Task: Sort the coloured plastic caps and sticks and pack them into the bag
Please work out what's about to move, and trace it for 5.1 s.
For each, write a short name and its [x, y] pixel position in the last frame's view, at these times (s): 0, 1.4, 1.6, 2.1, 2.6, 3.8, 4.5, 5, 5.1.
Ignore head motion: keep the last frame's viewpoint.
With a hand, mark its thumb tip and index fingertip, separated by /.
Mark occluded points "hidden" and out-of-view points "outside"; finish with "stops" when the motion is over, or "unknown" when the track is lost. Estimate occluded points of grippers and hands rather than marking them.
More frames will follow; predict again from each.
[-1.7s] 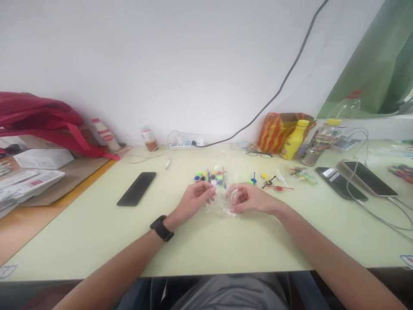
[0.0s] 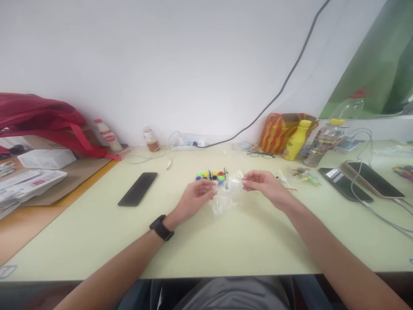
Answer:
clear plastic bag: [227, 196] [229, 191] [231, 192] [231, 193] [232, 197] [219, 182] stops
green stick with cap: [252, 183] [252, 183] [252, 183] [252, 183] [252, 183] [248, 171] [228, 171] [211, 196] [213, 191]
left hand: [218, 192]/[216, 187] [210, 184]/[220, 178] [206, 181]/[220, 179] [206, 180]/[220, 180] [235, 222]/[234, 184] [219, 200]/[224, 183] [215, 195]/[225, 180] [218, 193]/[228, 185] [219, 195]/[228, 185]
right hand: [242, 182]/[242, 182] [246, 192]/[219, 188] [247, 188]/[217, 188] [253, 184]/[214, 184] [237, 178]/[217, 196] [250, 162]/[249, 164] [238, 165]/[237, 163] [250, 165]/[250, 168] [253, 169]/[253, 172]

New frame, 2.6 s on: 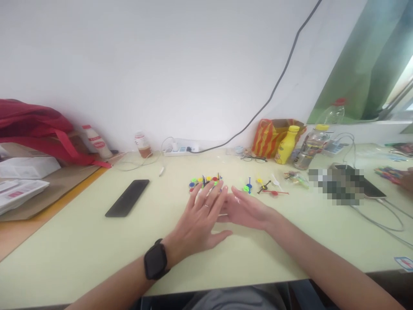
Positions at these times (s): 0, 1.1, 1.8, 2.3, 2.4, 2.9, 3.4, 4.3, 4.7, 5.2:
clear plastic bag: [226, 204] [213, 188] [212, 189] [211, 192] [214, 190] [217, 194] [215, 191] [220, 201] stops
green stick with cap: [245, 189] [241, 176] [222, 177] [204, 203] [207, 198] [204, 201] [203, 198] hidden hidden hidden
blue stick with cap: [249, 185] [249, 185] [249, 185] [249, 185] [249, 185] [247, 184] [227, 171] [216, 196] [216, 196] [212, 198]
left hand: [229, 230]/[227, 190] [213, 208]/[218, 189] [209, 202]/[219, 186] [211, 200]/[222, 191] [212, 202]/[221, 191] [216, 210]/[223, 192] [216, 206]/[223, 188] [217, 217]/[224, 190] stops
right hand: [230, 185]/[210, 204] [243, 167]/[243, 169] [231, 171]/[231, 169] [243, 170]/[243, 173] [247, 174]/[247, 176] [249, 179]/[247, 176] [242, 162]/[243, 160] [228, 193]/[232, 193] [230, 193]/[231, 193] [225, 192]/[226, 194]

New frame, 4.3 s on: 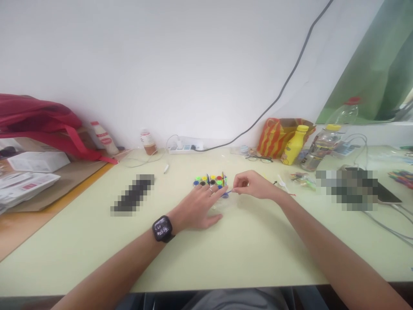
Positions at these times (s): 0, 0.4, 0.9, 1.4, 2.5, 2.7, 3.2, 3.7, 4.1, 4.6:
blue stick with cap: [225, 195] [224, 195] [221, 197] [215, 204] [217, 200] [215, 198] [219, 199] [224, 199] [226, 197] [225, 195]
yellow stick with cap: hidden hidden [265, 182] [265, 182] [263, 180] [262, 171] [247, 154] [230, 205] [229, 204] [228, 201]
black stick with cap: [270, 188] [270, 188] [270, 188] [270, 188] [270, 188] [270, 188] [270, 188] [270, 188] [269, 188] [257, 161]
left hand: [221, 216]/[229, 189] [221, 216]/[229, 190] [221, 217]/[229, 191] [224, 216]/[226, 188] [231, 215]/[230, 197] [231, 211]/[228, 197] [233, 211]/[228, 194] [234, 214]/[231, 195] [233, 213]/[230, 194] [232, 207]/[229, 191]
right hand: [233, 192]/[237, 192] [235, 193]/[236, 192] [230, 191]/[231, 193] [226, 196]/[222, 183] [265, 179]/[259, 174] [261, 172]/[257, 166] [260, 151]/[262, 149] [251, 159]/[248, 160] [277, 183]/[270, 183] [264, 158]/[264, 157]

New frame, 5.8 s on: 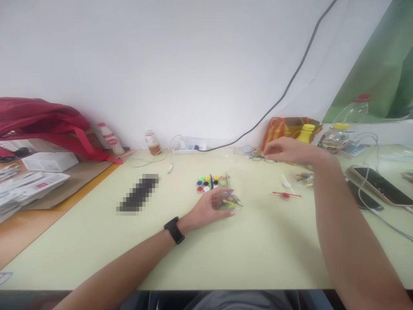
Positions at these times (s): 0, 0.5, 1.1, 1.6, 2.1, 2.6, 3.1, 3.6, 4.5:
white stick with cap: [286, 183] [287, 183] [289, 181] [243, 148] [222, 174] [224, 182] [228, 194] stops
red stick with cap: [285, 195] [285, 195] [285, 195] [285, 195] [285, 195] [285, 195] [285, 195] [269, 190] [239, 178]
left hand: [235, 213]/[234, 192] [233, 209]/[231, 193] stops
right hand: [265, 160]/[266, 160] [279, 181]/[278, 179] [280, 179]/[276, 177] [256, 140]/[257, 138] [227, 165]/[224, 165] [220, 169]/[223, 176] [266, 168]/[266, 166] unknown

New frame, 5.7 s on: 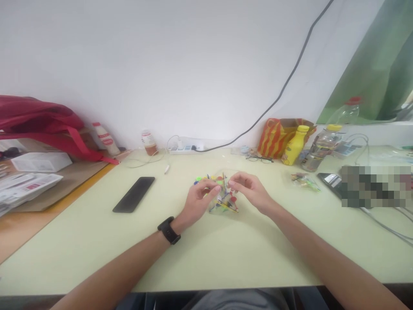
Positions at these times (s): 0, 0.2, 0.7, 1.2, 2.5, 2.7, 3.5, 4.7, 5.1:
green stick with cap: [223, 208] [226, 209] [226, 210] [222, 213] [219, 215] [215, 216] [221, 217] [219, 213] [220, 211]
blue stick with cap: [218, 205] [218, 206] [217, 208] [215, 209] [212, 212] [209, 212] [214, 214] [213, 208] [214, 206]
yellow stick with cap: [226, 206] [227, 206] [228, 208] [224, 209] [222, 212] [219, 213] [223, 213] [221, 208] [222, 205]
red stick with cap: [233, 199] [235, 199] [237, 201] [233, 202] [230, 205] [227, 206] [232, 205] [229, 202] [229, 198]
left hand: [221, 189]/[222, 189] [221, 191]/[221, 189] [217, 187]/[217, 190] [224, 196]/[222, 191] [210, 181]/[212, 183] [215, 186]/[213, 178] [215, 188]/[215, 182] [211, 184]/[213, 185] [214, 186]/[213, 185]
right hand: [228, 184]/[229, 186] [224, 194]/[226, 184] [231, 191]/[233, 188] [229, 189]/[230, 188] [234, 182]/[230, 185] [230, 187]/[227, 180] [233, 184]/[230, 182] [234, 185]/[231, 184] [231, 183]/[230, 184]

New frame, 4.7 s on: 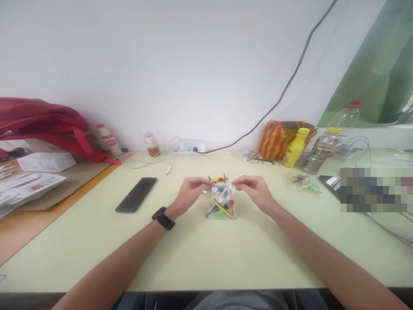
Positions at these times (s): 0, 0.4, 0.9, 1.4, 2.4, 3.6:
clear plastic bag: [221, 201] [221, 199] [221, 198] [222, 207] [237, 228] [318, 213]
green stick with cap: [220, 214] [221, 212] [221, 207] [221, 218] [237, 241] hidden
blue stick with cap: [214, 209] [215, 207] [214, 210] [214, 213] [228, 235] hidden
yellow stick with cap: [223, 208] [223, 206] [223, 204] [223, 213] [237, 231] hidden
red stick with cap: [231, 202] [231, 199] [230, 198] [232, 206] [246, 223] hidden
left hand: [213, 185]/[214, 186] [215, 187]/[215, 186] [215, 187]/[214, 185] [222, 192]/[222, 194] [223, 206]/[217, 211] [216, 190]/[211, 199]
right hand: [236, 186]/[233, 186] [232, 184]/[231, 185] [233, 186]/[231, 185] [227, 191]/[226, 192] [240, 206]/[241, 212] [312, 222]/[312, 206]

